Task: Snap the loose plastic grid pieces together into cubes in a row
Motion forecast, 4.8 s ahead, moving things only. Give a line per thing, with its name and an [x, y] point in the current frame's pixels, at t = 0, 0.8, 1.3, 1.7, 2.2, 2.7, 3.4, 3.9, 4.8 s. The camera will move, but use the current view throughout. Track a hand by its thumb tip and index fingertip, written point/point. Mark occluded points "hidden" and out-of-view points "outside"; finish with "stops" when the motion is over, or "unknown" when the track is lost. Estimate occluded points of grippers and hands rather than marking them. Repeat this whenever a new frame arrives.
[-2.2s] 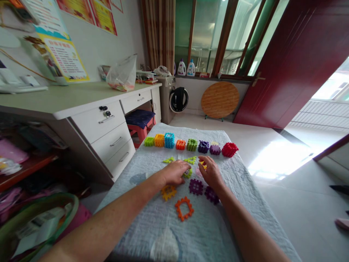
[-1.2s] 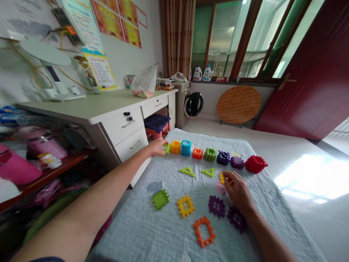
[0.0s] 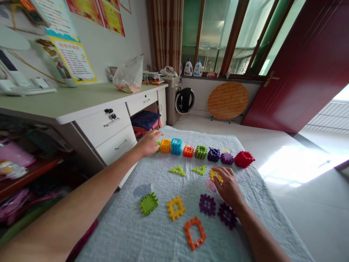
lime green triangle piece: [178, 171] [181, 172] [181, 179] [181, 180] [182, 182] [183, 185] [185, 183] [186, 184] [160, 156]
lime green triangle piece: [200, 170] [197, 180] [200, 183] [203, 187] [198, 184] [186, 182] [187, 182] [188, 183] [162, 156]
left hand: [158, 145]/[165, 135] [178, 175]/[182, 170] [175, 176]/[180, 174] [174, 180]/[181, 178] [174, 179]/[178, 173] [178, 181]/[187, 176] [188, 186]/[186, 183] [188, 189]/[188, 185] [161, 159]/[162, 156]
right hand: [215, 176]/[211, 171] [205, 185]/[202, 185] [209, 184]/[196, 177] [208, 184]/[200, 183] [204, 183]/[198, 180] [189, 183]/[182, 179] [191, 183]/[188, 183] [192, 184]/[188, 182] [202, 184]/[197, 180]

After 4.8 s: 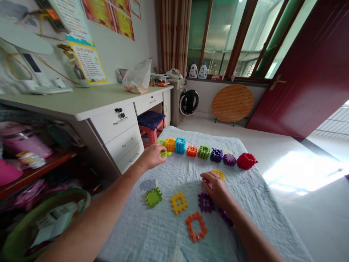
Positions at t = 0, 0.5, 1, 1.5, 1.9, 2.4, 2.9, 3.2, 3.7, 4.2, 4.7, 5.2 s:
lime green triangle piece: [165, 154] [161, 137] [162, 140] stops
lime green triangle piece: [166, 154] [162, 136] [163, 139] stops
solid green square piece: [154, 196] [154, 196] [154, 196] [154, 196] [156, 198] [199, 176] [206, 173] [210, 154] [205, 149] stops
yellow square grid piece: [219, 175] [219, 175] [219, 175] [219, 175] [219, 175] [219, 175] [219, 175] [219, 175] [219, 175] [219, 175] [218, 177] [200, 179]
left hand: [165, 157]/[167, 154] [161, 140]/[161, 139] [162, 141]/[162, 139] [159, 173]/[163, 163] [153, 204]/[164, 195] [195, 175]/[200, 169] [188, 170]/[190, 168] [181, 169]/[183, 167] [183, 171]/[185, 170] [182, 170]/[184, 169] [187, 187]/[186, 186] [178, 208]/[184, 196]
right hand: [205, 182]/[200, 178] [206, 183]/[201, 180] [206, 183]/[201, 181] [206, 183]/[202, 181] [205, 183]/[201, 181] [196, 189]/[200, 167] [207, 182]/[205, 166] [213, 162]/[208, 150] [206, 156]/[204, 146] [205, 153]/[207, 141] [214, 178]/[214, 174] [202, 174]/[199, 169]

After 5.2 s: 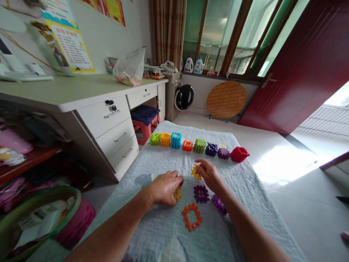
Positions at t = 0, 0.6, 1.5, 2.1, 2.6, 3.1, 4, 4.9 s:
yellow square grid piece: [177, 193] [199, 171] [201, 172] [163, 147] [167, 132] stops
yellow square grid piece: [196, 172] [200, 174] [201, 174] [163, 149] [167, 135] stops
purple square grid piece: [201, 194] [201, 194] [201, 194] [201, 194] [201, 194] [201, 194] [201, 194] [200, 181]
left hand: [174, 200]/[180, 189] [194, 176]/[206, 167] [196, 177]/[201, 173] [160, 153]/[166, 146] [163, 138]/[168, 132] [164, 138]/[170, 133] [183, 158]/[186, 152] [191, 175]/[195, 163]
right hand: [197, 167]/[194, 163] [212, 164]/[210, 159] [215, 166]/[212, 163] [215, 167]/[211, 163] [215, 167]/[211, 164] [215, 167]/[211, 165] [213, 168]/[210, 166] [202, 191]/[199, 178]

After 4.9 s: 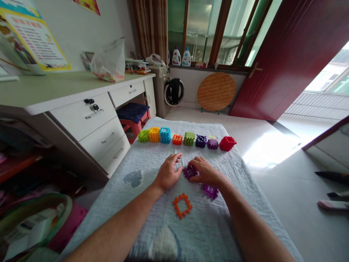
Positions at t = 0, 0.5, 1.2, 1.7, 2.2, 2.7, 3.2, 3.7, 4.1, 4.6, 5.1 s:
purple square grid piece: [190, 172] [194, 166] [194, 166] [194, 166] [194, 166] [194, 167] [193, 166] [214, 139] [213, 140] stops
purple square grid piece: [210, 190] [210, 190] [212, 179] [210, 176] [194, 164] [194, 165] [192, 164] [214, 137] [212, 138] stops
left hand: [180, 167]/[183, 155] [178, 165]/[179, 157] [178, 165]/[180, 157] [179, 166]/[180, 158] [179, 166]/[182, 158] [179, 168]/[182, 162] [179, 170]/[184, 165] [178, 170]/[183, 165] [179, 170]/[183, 165] [177, 164]/[179, 160] [175, 162]/[176, 158]
right hand: [191, 181]/[189, 169] [203, 181]/[204, 169] [209, 170]/[202, 166] [208, 182]/[211, 173] [194, 170]/[191, 161] [195, 172]/[191, 161] [194, 173]/[189, 162] [214, 144]/[211, 136] [215, 145]/[210, 139] [200, 159]/[195, 153] [184, 200]/[183, 196]

